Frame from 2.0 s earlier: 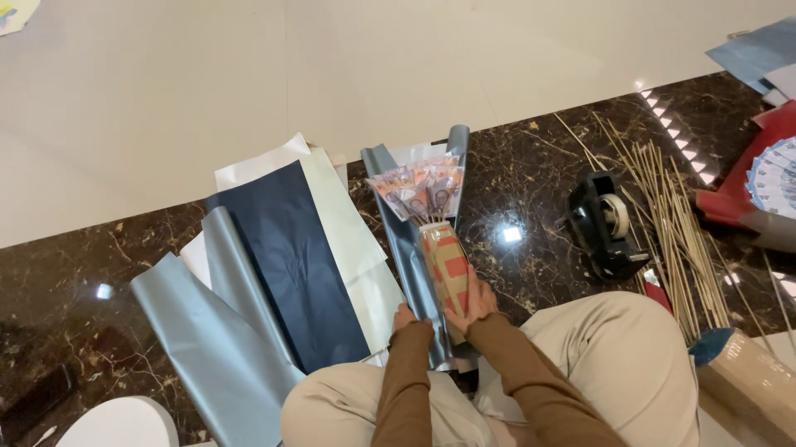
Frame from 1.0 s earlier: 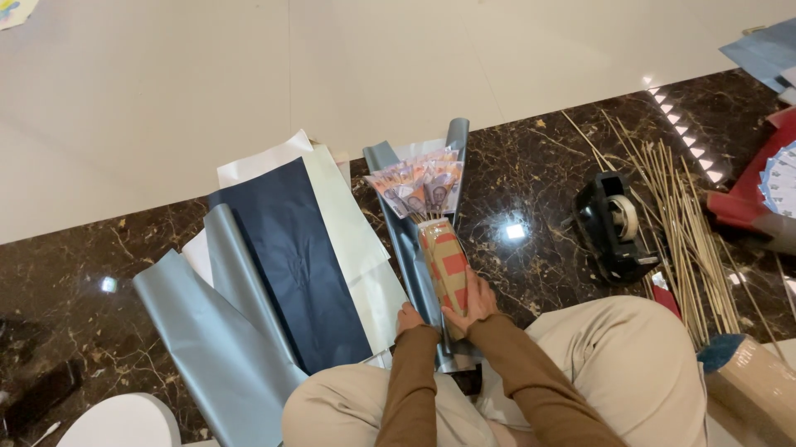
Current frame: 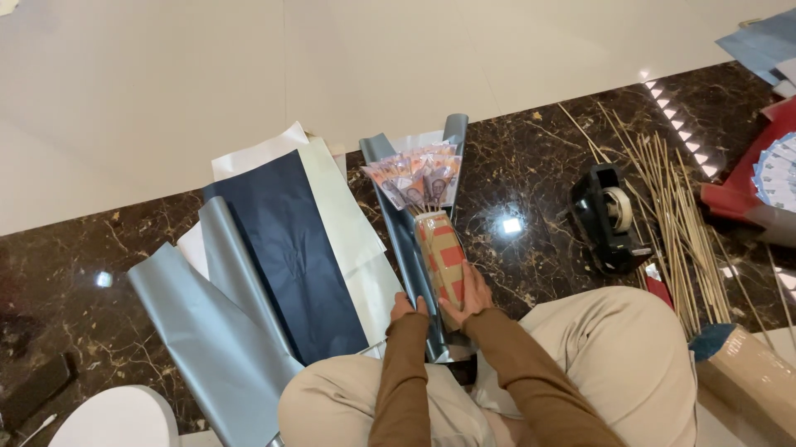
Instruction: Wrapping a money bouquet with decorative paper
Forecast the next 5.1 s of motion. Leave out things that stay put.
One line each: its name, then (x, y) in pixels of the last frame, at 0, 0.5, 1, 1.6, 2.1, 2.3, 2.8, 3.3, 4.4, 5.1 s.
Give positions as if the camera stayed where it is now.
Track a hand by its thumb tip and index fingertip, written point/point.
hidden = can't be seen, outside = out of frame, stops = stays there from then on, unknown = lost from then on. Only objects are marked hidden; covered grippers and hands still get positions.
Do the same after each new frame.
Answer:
left hand: (421, 297)/(408, 297) (431, 311)/(407, 296) (433, 311)/(407, 294) (436, 310)/(402, 287) (426, 297)/(409, 294) (423, 292)/(411, 291) (424, 278)/(407, 272) (416, 256)/(400, 248) (419, 245)/(410, 232) (423, 243)/(411, 233)

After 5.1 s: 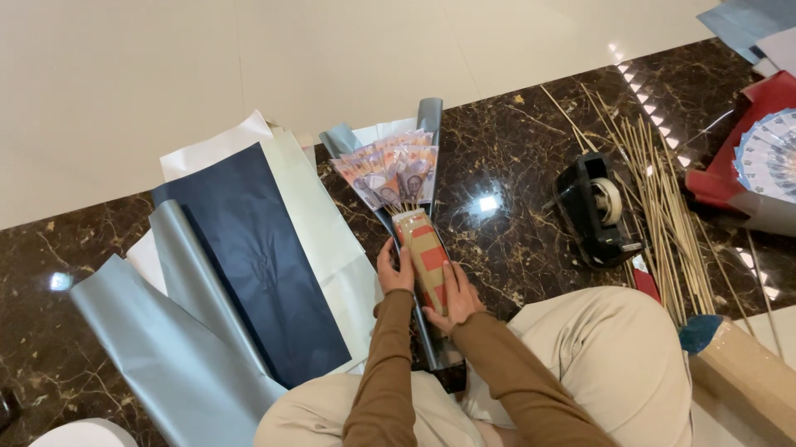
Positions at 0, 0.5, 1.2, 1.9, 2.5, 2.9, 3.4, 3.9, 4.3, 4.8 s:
left hand: (405, 248)/(391, 237) (397, 262)/(382, 252) (395, 256)/(383, 250) (389, 249)/(381, 242) (398, 245)/(390, 237) (389, 251)/(377, 247) (383, 253)/(371, 254) (390, 249)/(376, 251) stops
right hand: (422, 309)/(444, 259) (429, 306)/(449, 258) (426, 280)/(440, 252) (406, 266)/(407, 236) stops

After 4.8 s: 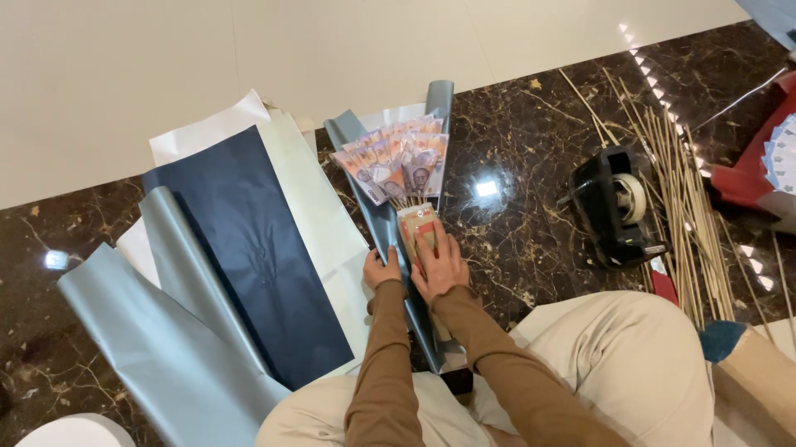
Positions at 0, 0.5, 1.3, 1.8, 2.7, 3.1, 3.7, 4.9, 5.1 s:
left hand: (394, 245)/(383, 247) (394, 245)/(383, 247) (395, 246)/(386, 247) (400, 239)/(387, 237) (394, 237)/(379, 241) (393, 242)/(385, 242) (399, 238)/(395, 233) (411, 240)/(401, 231) (411, 240)/(402, 231)

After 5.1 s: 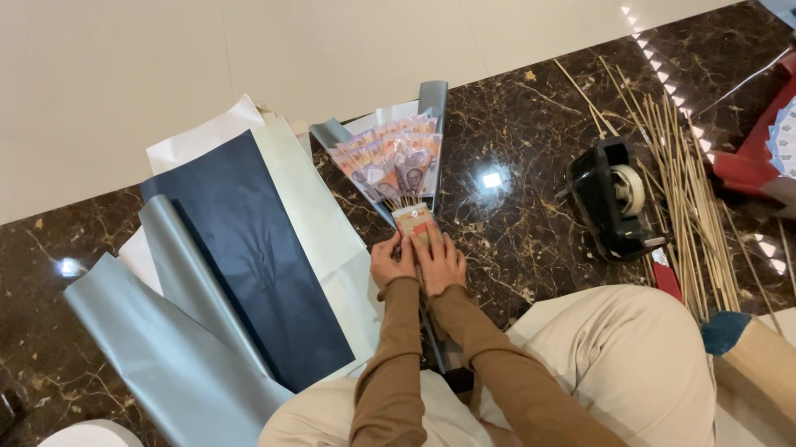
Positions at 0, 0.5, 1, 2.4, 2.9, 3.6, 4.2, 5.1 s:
strip of clear tape: hidden hidden hidden (636, 213) (645, 218) (649, 230) (653, 241) (651, 252)
right hand: (419, 263)/(412, 235) (432, 254)/(426, 226) (428, 254)/(424, 226) (643, 221)/(644, 228) (654, 228)/(657, 230) (656, 243)/(654, 249) (652, 249)/(651, 253) (646, 264)/(647, 270)

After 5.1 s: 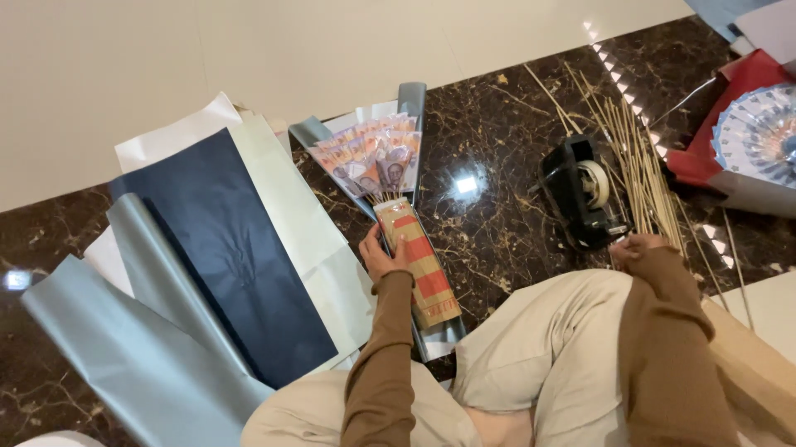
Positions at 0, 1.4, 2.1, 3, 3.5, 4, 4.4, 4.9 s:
strip of clear tape: (618, 240) (378, 216) (380, 218) hidden hidden hidden hidden hidden
right hand: (614, 251)/(615, 256) (381, 217)/(376, 218) (376, 219)/(378, 218) (378, 216)/(379, 219) (380, 218)/(369, 204) (385, 217)/(379, 205) (387, 217)/(397, 197) (406, 213)/(416, 201)

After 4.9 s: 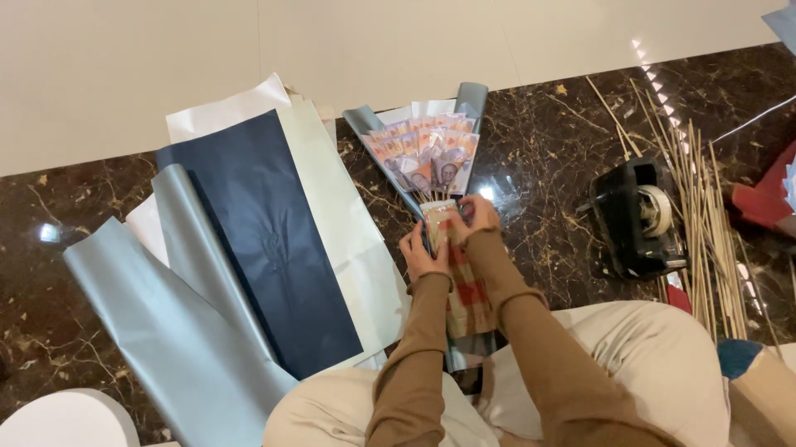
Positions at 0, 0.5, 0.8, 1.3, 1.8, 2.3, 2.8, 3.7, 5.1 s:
money bouquet with cardboard handle: (439, 212) (440, 211) (442, 206) (435, 206) (425, 199) (400, 208) (391, 233) (399, 218) hidden
metallic blue wrapping sheet: (419, 216) (420, 215) (420, 214) (416, 214) (407, 212) (409, 192) (395, 214) (400, 193) (410, 238)
left hand: (444, 240)/(422, 221) (444, 236)/(413, 218) (417, 226)/(409, 222) (449, 233)/(422, 227) (434, 237)/(412, 222) (441, 229)/(407, 213) (438, 236)/(400, 237) (443, 238)/(402, 224) (223, 207)/(224, 212)
right hand: (448, 219)/(460, 208) (455, 258)/(470, 233) (456, 260)/(466, 232) (452, 254)/(464, 232) (455, 272)/(472, 230) (458, 272)/(481, 231) (467, 284)/(453, 264) (465, 299)/(490, 234) (526, 285)/(515, 240)

